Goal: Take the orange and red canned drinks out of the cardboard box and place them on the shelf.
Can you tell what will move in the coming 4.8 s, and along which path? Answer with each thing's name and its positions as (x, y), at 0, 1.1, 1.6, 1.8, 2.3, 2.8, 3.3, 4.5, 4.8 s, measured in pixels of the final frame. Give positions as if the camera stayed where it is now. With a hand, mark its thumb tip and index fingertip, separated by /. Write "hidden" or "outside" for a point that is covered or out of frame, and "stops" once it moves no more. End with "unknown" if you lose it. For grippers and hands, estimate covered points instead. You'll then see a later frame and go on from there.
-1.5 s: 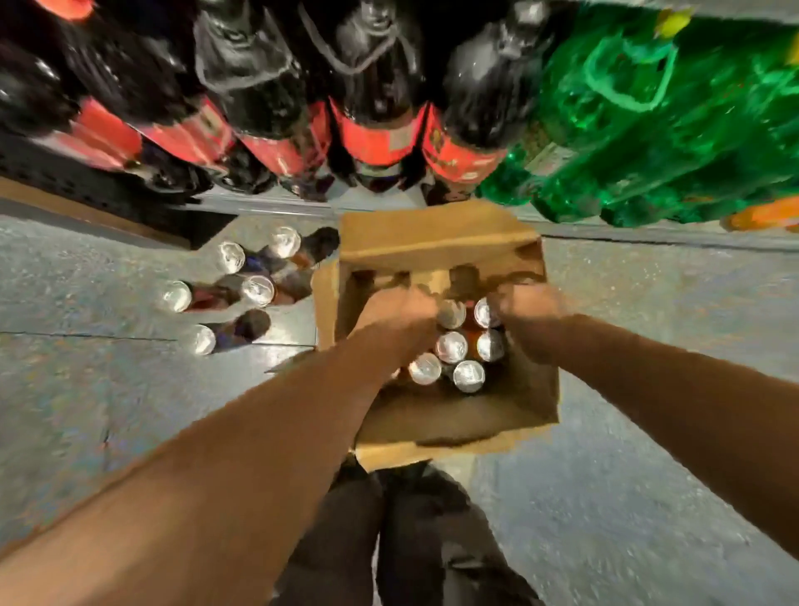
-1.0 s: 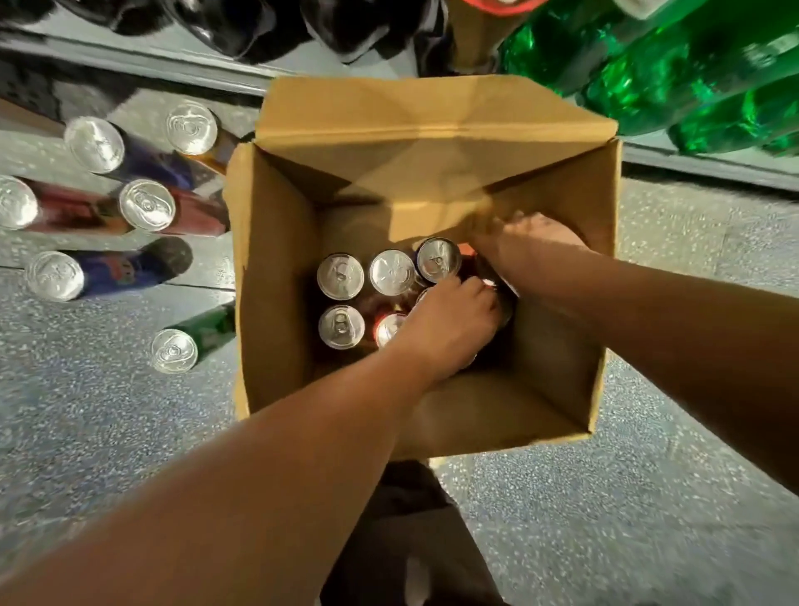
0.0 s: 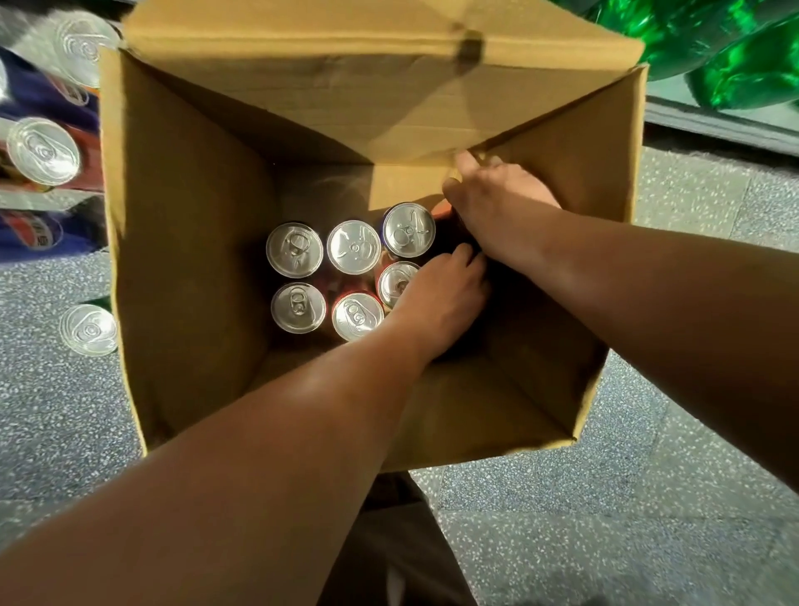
red cola can with black lettering and yellow patch: (447, 212) (559, 161) hidden hidden hidden hidden hidden hidden hidden
left hand: (481, 285)/(475, 278) (405, 346)/(456, 254) unknown
right hand: (473, 178)/(460, 176) (630, 207)/(584, 98) unknown

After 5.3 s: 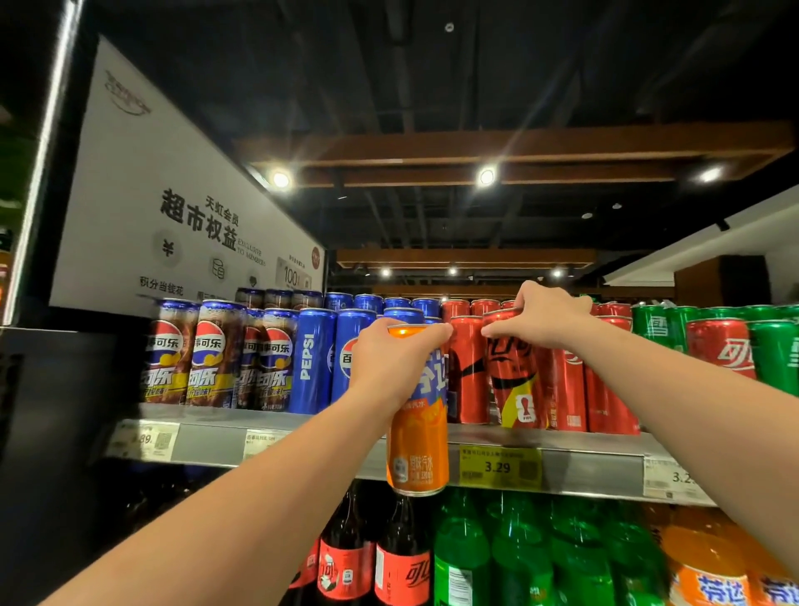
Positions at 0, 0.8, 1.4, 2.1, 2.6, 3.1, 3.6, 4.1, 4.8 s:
red cola can with black lettering and yellow patch: (514, 370) (509, 372) (495, 359) stops
orange Fanta can: (417, 410) (417, 414) (421, 404) (561, 462) outside outside outside outside outside
left hand: (449, 322)/(420, 331) (443, 324)/(418, 335) (438, 308)/(412, 323) (515, 311)/(559, 358) outside outside outside outside outside
right hand: (474, 325)/(514, 306) (481, 327)/(516, 310) (454, 357)/(450, 363) (531, 477)/(542, 441) outside outside outside outside outside

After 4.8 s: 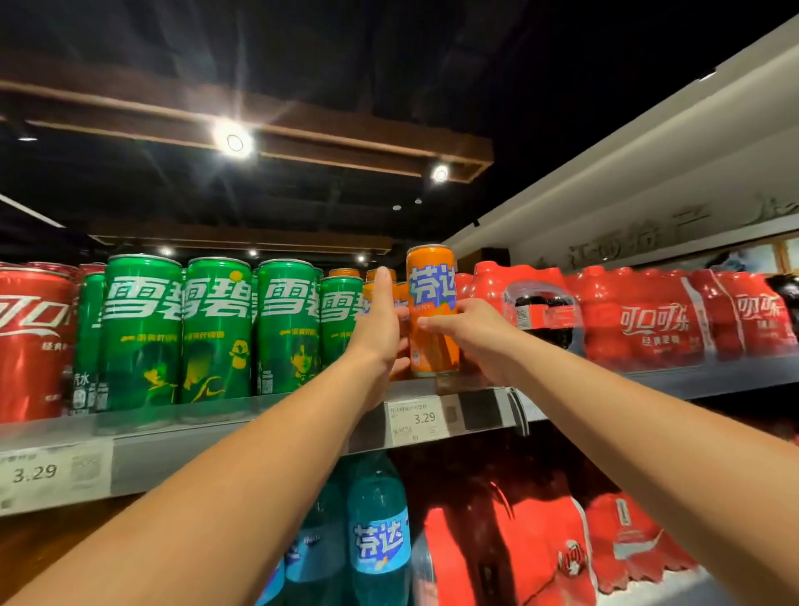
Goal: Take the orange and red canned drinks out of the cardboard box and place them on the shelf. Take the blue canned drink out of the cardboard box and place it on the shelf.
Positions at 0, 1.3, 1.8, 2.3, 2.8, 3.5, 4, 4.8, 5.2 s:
orange Fanta can: (433, 311) (423, 327) (422, 328) (424, 330) (424, 330) hidden hidden hidden hidden
left hand: (385, 267)/(427, 307) (392, 275)/(419, 312) (399, 280)/(415, 320) (372, 354)/(356, 389) outside unknown
right hand: (413, 319)/(420, 315) (426, 355)/(436, 342) (441, 355)/(443, 348) (427, 403)/(439, 408) outside unknown

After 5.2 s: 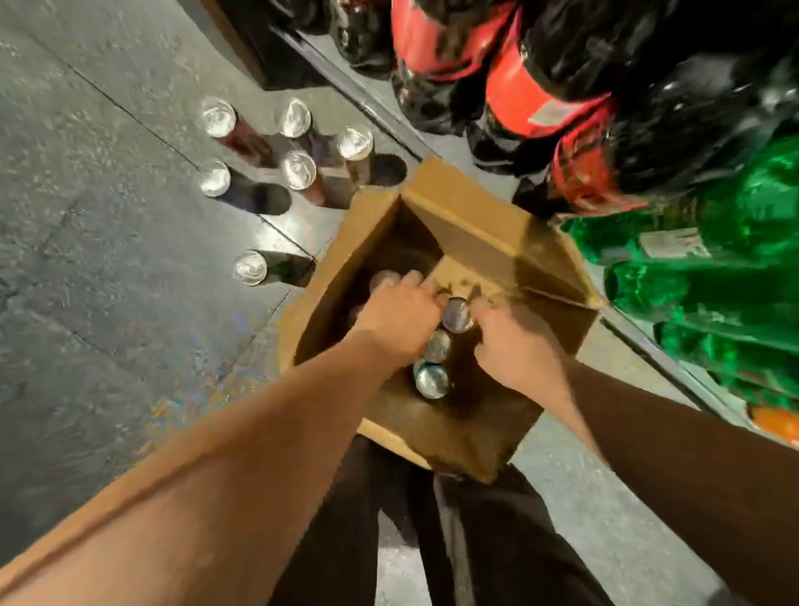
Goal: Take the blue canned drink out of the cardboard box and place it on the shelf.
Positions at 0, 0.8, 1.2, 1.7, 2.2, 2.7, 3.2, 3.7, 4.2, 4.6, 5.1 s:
blue Pepsi can: (457, 315) (461, 307) (497, 289) outside hidden hidden hidden hidden hidden hidden hidden
left hand: (422, 311)/(440, 290) (427, 295)/(438, 283) (447, 318)/(446, 254) unknown
right hand: (486, 334)/(474, 318) (464, 316)/(463, 287) (505, 327)/(526, 288) unknown

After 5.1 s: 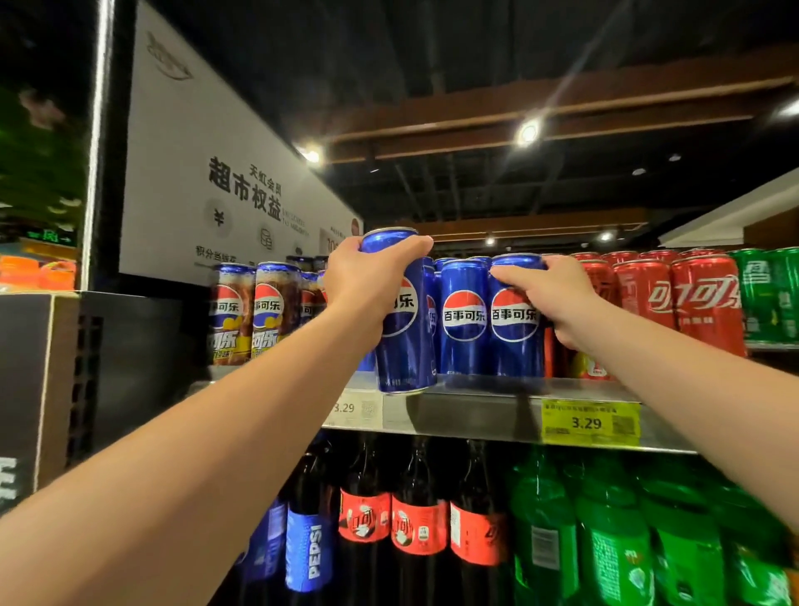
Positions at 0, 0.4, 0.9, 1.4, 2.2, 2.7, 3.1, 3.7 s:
blue Pepsi can: (399, 311) (402, 313) (395, 291) (394, 282) (349, 319) (346, 318) (331, 321) (364, 324)
left hand: (427, 230)/(386, 242) (430, 233)/(393, 244) (426, 213)/(389, 225) (311, 208)/(341, 248) (308, 269)/(333, 313) (317, 271)/(347, 311) (321, 290)/(333, 329) (346, 465)/(326, 439)
right hand: (489, 270)/(504, 268) (488, 274)/(513, 269) (391, 284)/(399, 290) (376, 296)/(400, 278) (342, 333)/(373, 320) (350, 334)/(368, 325) (357, 347)/(375, 352) (400, 465)/(407, 444)

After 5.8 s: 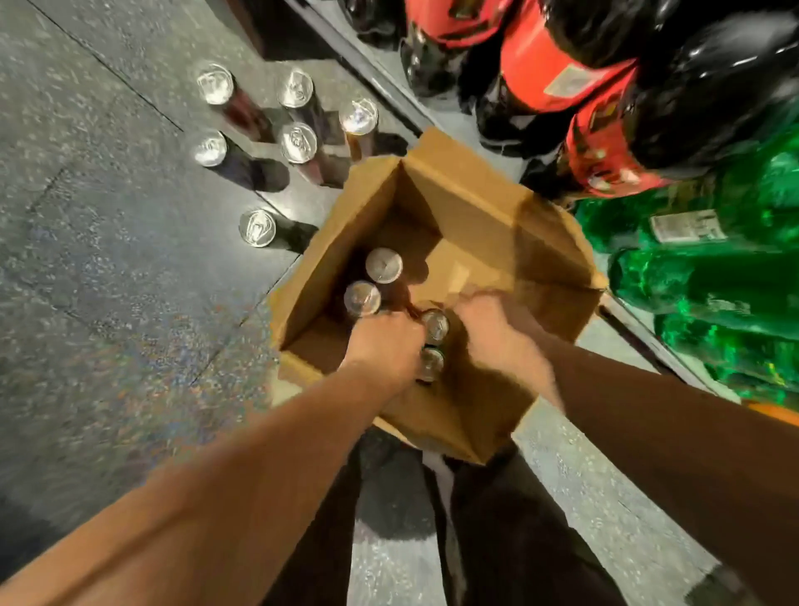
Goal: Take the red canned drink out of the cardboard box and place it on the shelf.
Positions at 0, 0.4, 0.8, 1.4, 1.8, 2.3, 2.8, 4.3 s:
red Coca-Cola can: (433, 326) (433, 326) (451, 309) (449, 310) (459, 298) (538, 285) hidden hidden
red Coca-Cola can: hidden (396, 325) (396, 325) (402, 317) (408, 308) (422, 289) hidden hidden
left hand: (412, 348)/(412, 330) (428, 359)/(416, 359) (433, 365)/(417, 336) (403, 328)/(416, 299) (410, 312)/(416, 291) (404, 315)/(424, 239) unknown
right hand: (466, 324)/(452, 303) (440, 330)/(410, 305) (462, 325)/(449, 297) (457, 323)/(450, 293) (460, 305)/(462, 279) (503, 310)/(541, 246) unknown

